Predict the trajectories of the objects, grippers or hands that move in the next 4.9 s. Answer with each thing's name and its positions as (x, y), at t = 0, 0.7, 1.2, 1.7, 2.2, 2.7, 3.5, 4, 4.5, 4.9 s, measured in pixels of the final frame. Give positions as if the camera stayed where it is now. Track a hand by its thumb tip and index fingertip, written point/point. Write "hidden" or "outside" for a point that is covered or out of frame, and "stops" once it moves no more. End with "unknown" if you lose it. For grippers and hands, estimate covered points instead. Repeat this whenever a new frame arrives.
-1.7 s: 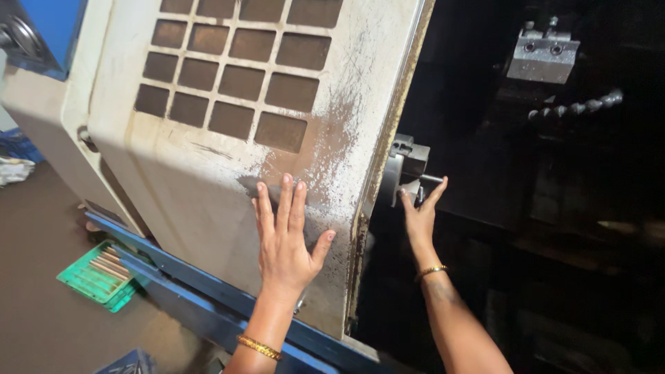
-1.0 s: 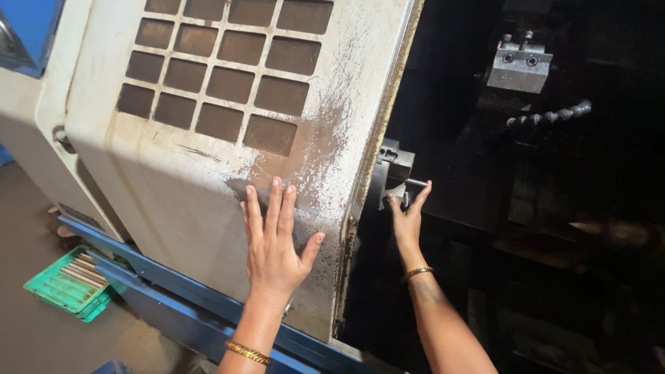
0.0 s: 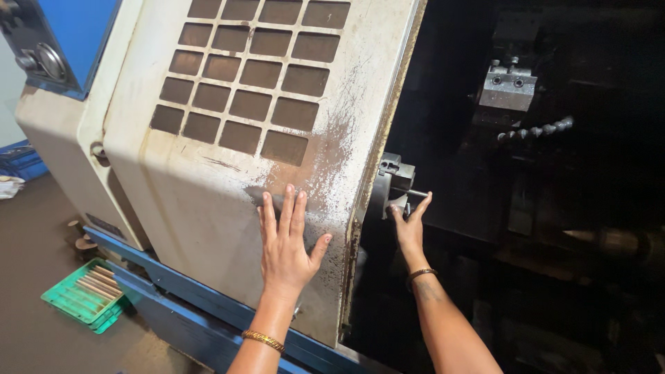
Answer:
beige sliding machine door with window grid: (229, 156) (229, 156) (229, 156) (229, 156) (229, 156) (210, 148) (233, 152) (218, 162) (231, 164) (226, 166)
shiny machined steel rod: (407, 209) (406, 209) (405, 209) (405, 209) (417, 224) (560, 230) outside (476, 332) (388, 332) (372, 323)
right hand: (392, 206)/(435, 194) (392, 206)/(434, 193) (391, 206)/(433, 193) (391, 207)/(433, 194) (403, 230)/(432, 204) (528, 237)/(546, 204) outside (453, 315)/(478, 309) (387, 328)/(427, 291) (373, 320)/(407, 281)

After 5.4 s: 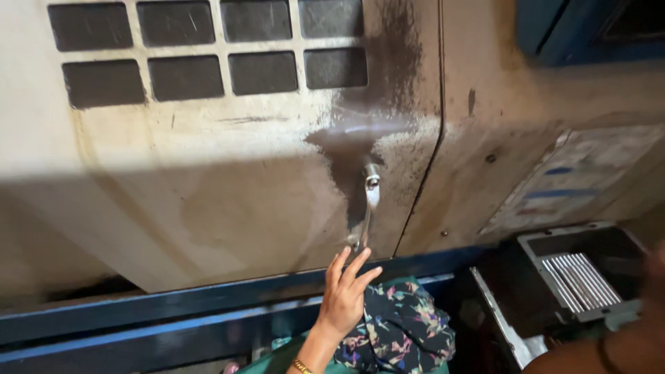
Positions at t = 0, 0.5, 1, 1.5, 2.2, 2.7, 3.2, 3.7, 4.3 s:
shiny machined steel rod: (423, 243) (402, 270) (392, 296) (389, 302) (404, 302) (500, 298) (489, 291) (492, 287) (475, 293)
steel measuring caliper: (492, 306) (492, 306) (492, 306) (492, 306) (492, 306) (492, 306) (478, 274) (479, 278) (484, 282)
left hand: (359, 286)/(377, 270) (358, 332)/(372, 322) (385, 309)/(379, 288) (393, 313)/(381, 295) (399, 301)/(398, 291) (482, 313)/(492, 303) (475, 297)/(480, 290) (466, 282)/(473, 290) (460, 274)/(465, 285)
right hand: (629, 233)/(639, 191) (407, 281)/(395, 254) (385, 303)/(381, 294) (379, 306)/(376, 304) (394, 305)/(388, 294) (492, 306)/(502, 297) (483, 296)/(494, 290) (484, 293)/(491, 290) (479, 301)/(475, 297)

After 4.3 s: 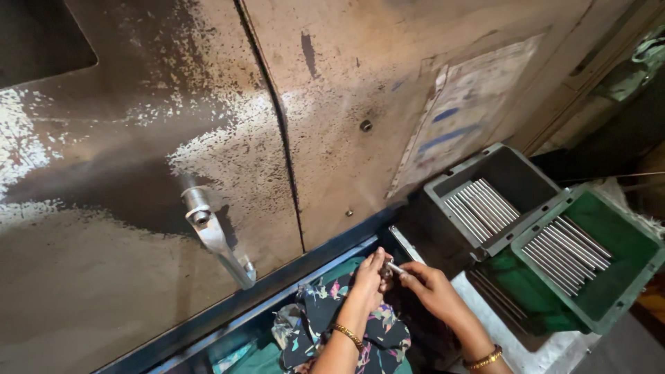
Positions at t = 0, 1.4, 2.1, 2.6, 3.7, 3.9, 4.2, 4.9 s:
shiny machined steel rod: (398, 270) (390, 265) (474, 194) hidden hidden hidden hidden hidden
steel measuring caliper: (405, 249) (397, 242) (411, 253) (404, 248) (402, 266) stops
dark floral cloth: (338, 327) (338, 327) (338, 327) (338, 327) (338, 327) (338, 327) outside outside
left hand: (381, 249)/(389, 260) (379, 245)/(383, 258) (419, 255)/(421, 246) (425, 254)/(424, 240) (397, 294)/(408, 290) (377, 336)/(383, 323) outside/(339, 363) outside
right hand: (403, 278)/(399, 273) (393, 265)/(393, 275) (465, 189)/(465, 186) (458, 206)/(456, 204) (448, 200)/(455, 200) (417, 254)/(418, 252) (371, 298)/(368, 301) outside/(280, 366)

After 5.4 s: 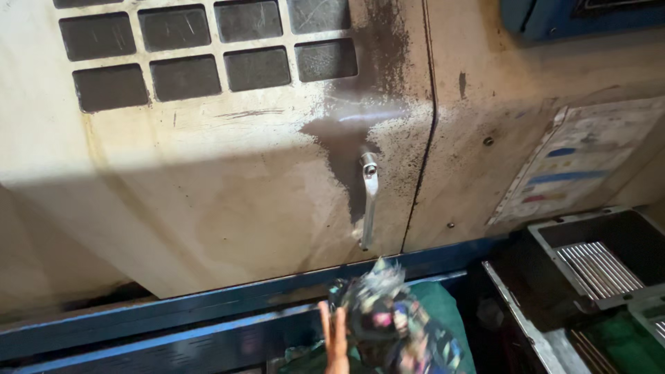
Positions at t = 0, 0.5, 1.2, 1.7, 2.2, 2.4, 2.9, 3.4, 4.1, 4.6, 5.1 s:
dark floral cloth: (393, 322) (352, 337) (358, 330) (407, 341) (396, 331) (387, 330) (395, 343) (408, 320) stops
left hand: (351, 326)/(339, 304) (348, 325)/(335, 302) (356, 326)/(345, 298) (425, 358)/(408, 312) (415, 350)/(413, 313) (432, 356)/(424, 317) (459, 357)/(460, 322) (536, 358)/(554, 338) (636, 336)/(655, 314) (648, 335)/outside (640, 335)/(656, 309)
right hand: (352, 332)/(348, 315) (325, 342)/(319, 319) (371, 336)/(360, 311) (417, 300)/(409, 293) (433, 306)/(430, 282) (437, 327)/(428, 294) (507, 306)/(511, 291) (645, 291)/(647, 292) (631, 316)/outside (639, 323)/outside (640, 322)/(664, 342)

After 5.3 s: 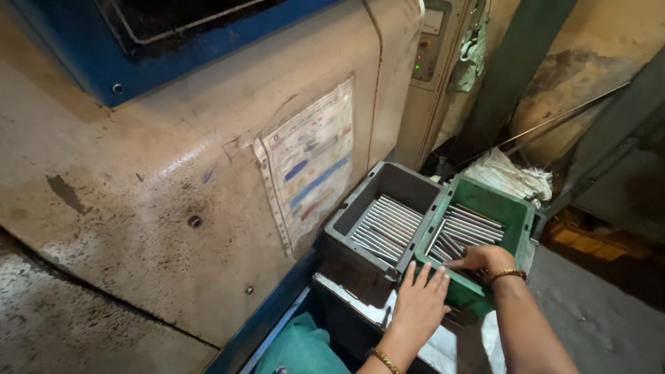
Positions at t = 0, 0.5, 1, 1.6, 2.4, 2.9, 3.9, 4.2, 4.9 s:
bunch of steel rods: (451, 249) (447, 245) (450, 249) (470, 263) (462, 329) (426, 336) (413, 349) (405, 353) hidden
left hand: (448, 309)/(445, 274) (443, 302)/(442, 269) (443, 320)/(439, 284) outside/(410, 351) outside/(410, 371) outside outside outside outside
right hand: (445, 265)/(467, 264) (440, 263)/(456, 257) (440, 268)/(456, 254) (459, 266)/(460, 274) (454, 346)/(454, 326) (425, 361)/(429, 328) outside/(404, 352) outside/(407, 360) outside/(282, 343)

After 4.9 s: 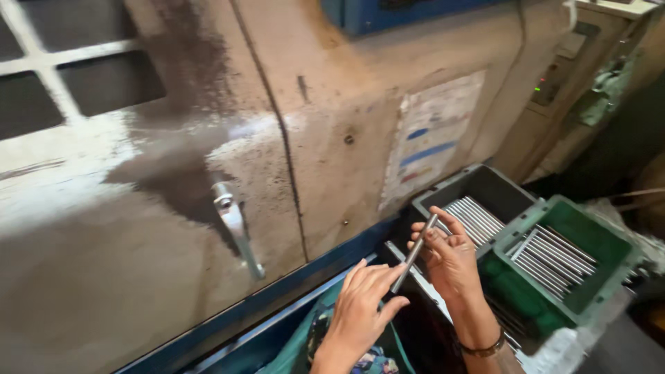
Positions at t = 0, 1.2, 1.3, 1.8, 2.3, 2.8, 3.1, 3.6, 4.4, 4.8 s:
plain grey steel rod: (415, 252) (241, 254) (248, 259) (249, 249) (248, 253) (248, 251) (249, 251) (284, 227) (283, 240) (284, 244)
left hand: (406, 302)/(401, 265) (277, 247)/(235, 238) (279, 245)/(239, 238) (281, 247)/(246, 243) (286, 246)/(242, 250) (286, 247)/(245, 235) (286, 247)/(243, 232) (284, 250)/(249, 233) (279, 257)/(253, 241) (275, 267)/(248, 239)
right hand: (430, 234)/(435, 211) (215, 282)/(204, 251) (218, 288)/(208, 254) (221, 264)/(214, 242) (218, 266)/(211, 244) (219, 267)/(213, 242) (217, 267)/(213, 240) (254, 225)/(253, 211) (266, 227)/(265, 222) (268, 229)/(266, 223)

